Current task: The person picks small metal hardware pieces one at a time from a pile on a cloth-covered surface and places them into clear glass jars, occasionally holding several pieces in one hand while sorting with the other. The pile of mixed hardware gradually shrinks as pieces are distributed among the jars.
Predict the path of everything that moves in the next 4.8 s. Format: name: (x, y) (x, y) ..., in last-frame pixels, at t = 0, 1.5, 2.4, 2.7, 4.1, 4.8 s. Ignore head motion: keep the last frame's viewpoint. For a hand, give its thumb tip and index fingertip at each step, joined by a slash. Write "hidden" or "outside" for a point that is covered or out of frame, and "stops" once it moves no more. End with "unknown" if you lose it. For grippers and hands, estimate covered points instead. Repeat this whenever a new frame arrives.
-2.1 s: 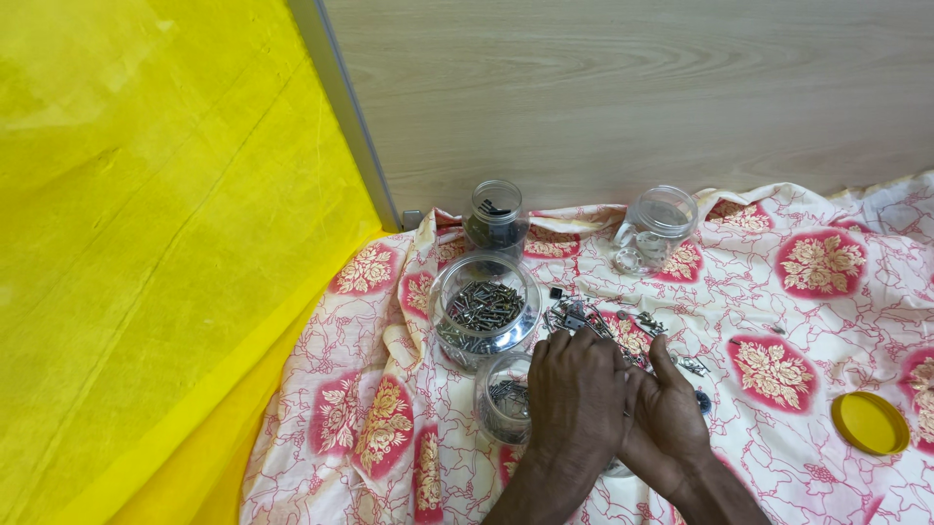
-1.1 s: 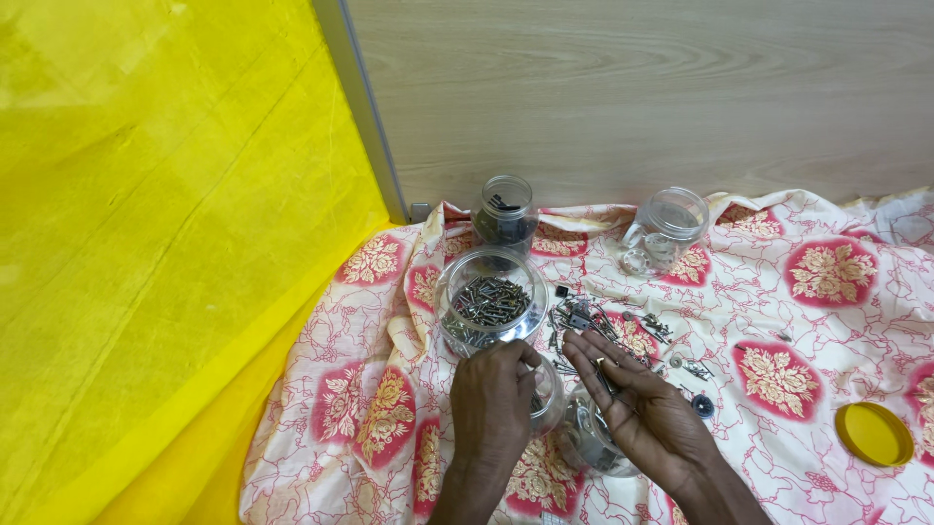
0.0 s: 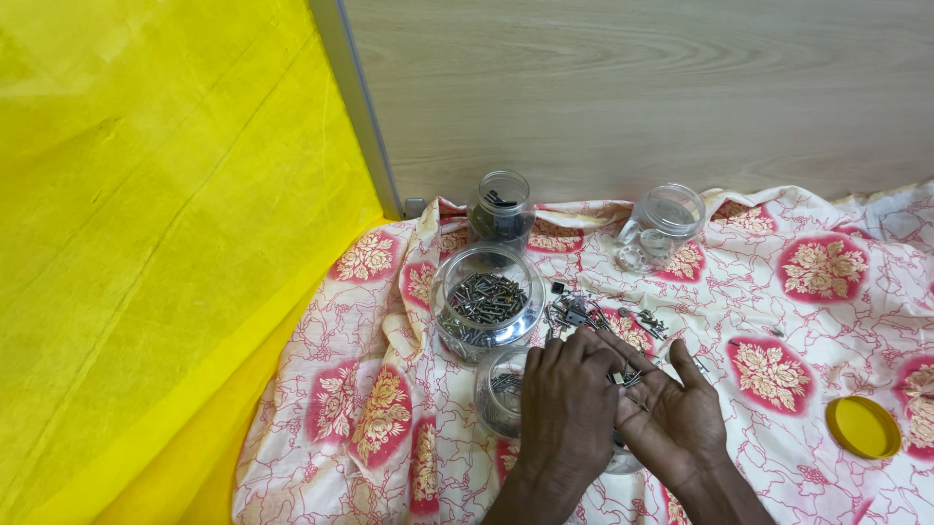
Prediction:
handful of small metal hardware pieces: (626, 381) hidden hidden hidden (606, 401) (613, 412)
left hand: (617, 392)/(609, 371) (635, 386)/(602, 378) (626, 412)/(615, 390) (644, 371)/(632, 350) (594, 354)/(589, 345) (590, 375)/(585, 371)
right hand: (676, 335)/(593, 335) (679, 350)/(588, 354) (683, 357)/(603, 360) (648, 349)/(609, 342) (607, 363)/(589, 372) (606, 363)/(591, 392)

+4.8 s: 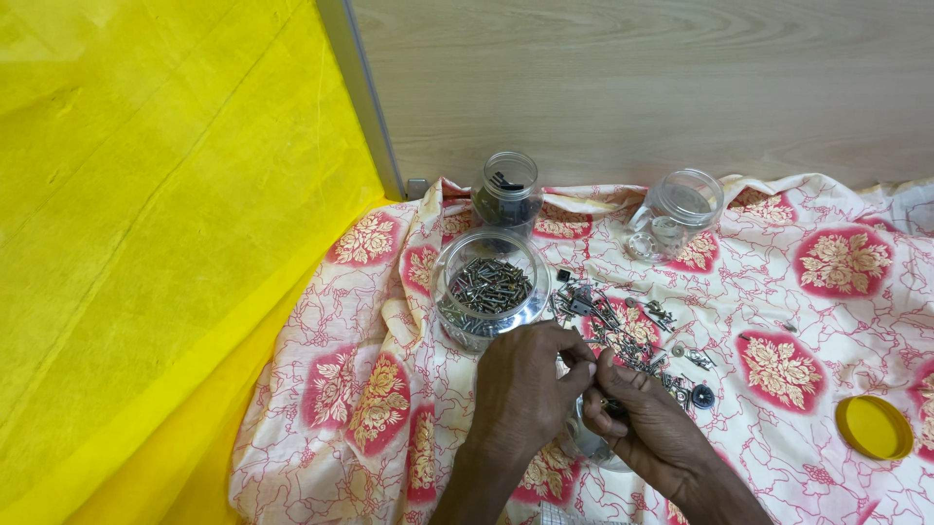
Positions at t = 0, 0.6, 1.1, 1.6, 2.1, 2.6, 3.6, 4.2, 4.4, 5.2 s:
handful of small metal hardware pieces: (611, 405) (611, 384) (609, 376) (627, 397) (620, 398) (600, 389) (608, 384) (607, 380) (606, 388) hidden
left hand: (588, 369)/(583, 364) (530, 386)/(524, 380) (589, 363)/(578, 345) (626, 384)/(604, 368) (610, 381)/(604, 364) (589, 353)/(595, 348) (497, 281)/(495, 284) (522, 287)/(516, 277) (610, 330)/(600, 317) (622, 381)/(614, 371)
right hand: (606, 355)/(590, 384) (627, 346)/(590, 348) (656, 330)/(585, 333) (680, 332)/(583, 339) (672, 333)/(578, 342) (612, 358)/(584, 342) (627, 349)/(585, 340) (643, 342)/(587, 340) (655, 327)/(585, 332) (678, 333)/(588, 339)

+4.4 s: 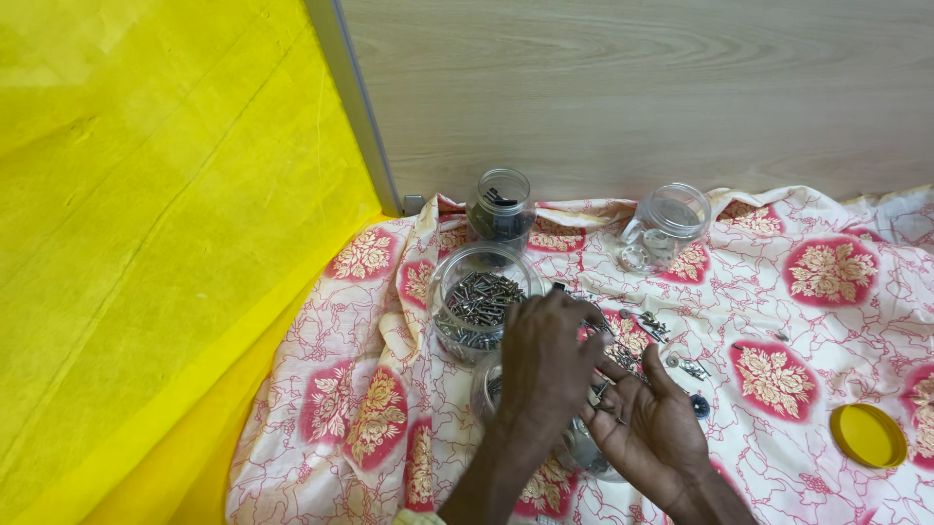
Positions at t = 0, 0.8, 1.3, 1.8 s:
left hand: (602, 341)/(592, 328) (616, 391)/(607, 381) (615, 397)/(609, 382) (626, 364)/(619, 357)
right hand: (645, 337)/(578, 343) (668, 343)/(581, 350) (666, 349)/(587, 362) (639, 357)/(592, 347)

